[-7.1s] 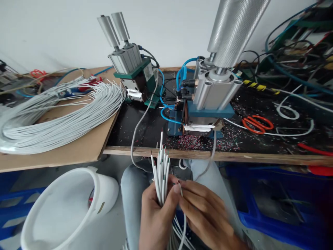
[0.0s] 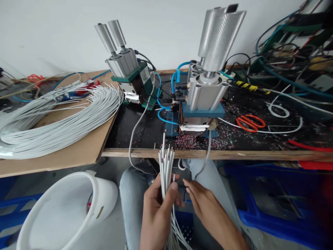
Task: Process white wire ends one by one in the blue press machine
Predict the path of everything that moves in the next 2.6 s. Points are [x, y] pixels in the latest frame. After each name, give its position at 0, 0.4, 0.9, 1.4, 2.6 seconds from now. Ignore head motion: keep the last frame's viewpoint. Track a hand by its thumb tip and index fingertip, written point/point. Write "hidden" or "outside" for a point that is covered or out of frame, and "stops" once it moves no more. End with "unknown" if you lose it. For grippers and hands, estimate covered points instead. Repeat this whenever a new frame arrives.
single white wire: hidden [187, 198] [192, 222] [191, 229] [190, 221]
left hand: [176, 180]/[177, 179] [179, 177]/[179, 183] [180, 181]/[178, 185] [182, 185]/[180, 189] [179, 177]/[176, 185]
right hand: [193, 191]/[182, 180] [200, 177]/[184, 180] [183, 190]/[180, 201] [188, 195]/[181, 186] [191, 205]/[178, 194]

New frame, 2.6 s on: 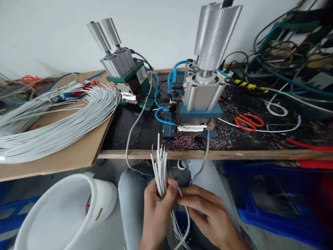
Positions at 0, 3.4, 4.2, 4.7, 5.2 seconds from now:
bundle of white wires: [161, 181] [162, 183] [169, 185] [168, 186] [170, 188]
single white wire: [188, 224] [176, 200] hidden hidden hidden
single white wire: hidden hidden [203, 226] [198, 236] [195, 229]
left hand: [177, 178]/[174, 187] [168, 182]/[171, 185] [183, 184]/[179, 188] [180, 189]/[179, 193] [182, 194]/[180, 200]
right hand: [190, 207]/[175, 196] [191, 193]/[180, 186] [188, 188]/[185, 197] [184, 197]/[180, 202] [187, 199]/[179, 202]

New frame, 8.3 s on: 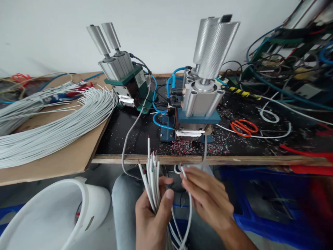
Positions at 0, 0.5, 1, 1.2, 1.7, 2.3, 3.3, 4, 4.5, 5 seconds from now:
bundle of white wires: hidden [156, 195] [163, 189] [176, 193] [161, 187] [167, 191] [172, 194] [151, 182] [147, 181] [148, 183]
single white wire: [190, 210] [182, 234] hidden hidden hidden hidden hidden hidden hidden hidden
single white wire: hidden hidden hidden hidden [200, 228] [200, 240] [195, 244] [193, 193] [194, 183] [194, 185]
right hand: [186, 188]/[179, 180] [182, 221]/[172, 209] [191, 200]/[181, 195] [193, 180]/[181, 173] [200, 182]/[191, 193] [183, 198]/[182, 212] [187, 198]/[180, 210] [196, 173]/[192, 161] [193, 152]/[190, 141] [193, 151]/[190, 139]

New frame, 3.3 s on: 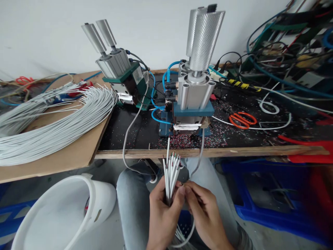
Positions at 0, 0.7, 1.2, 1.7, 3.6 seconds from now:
bundle of white wires: [171, 185] [150, 173] [146, 172] [147, 174] [160, 180]
single white wire: [193, 228] [191, 183] [191, 174] [192, 175] [175, 191]
left hand: [183, 183]/[181, 190] [163, 173]/[163, 173] [156, 173]/[161, 174] [159, 178]/[163, 177] [167, 180]/[170, 187]
right hand: [184, 187]/[179, 200] [195, 165]/[189, 153] [191, 146]/[188, 135] [191, 144]/[187, 133] [188, 199]/[180, 191]

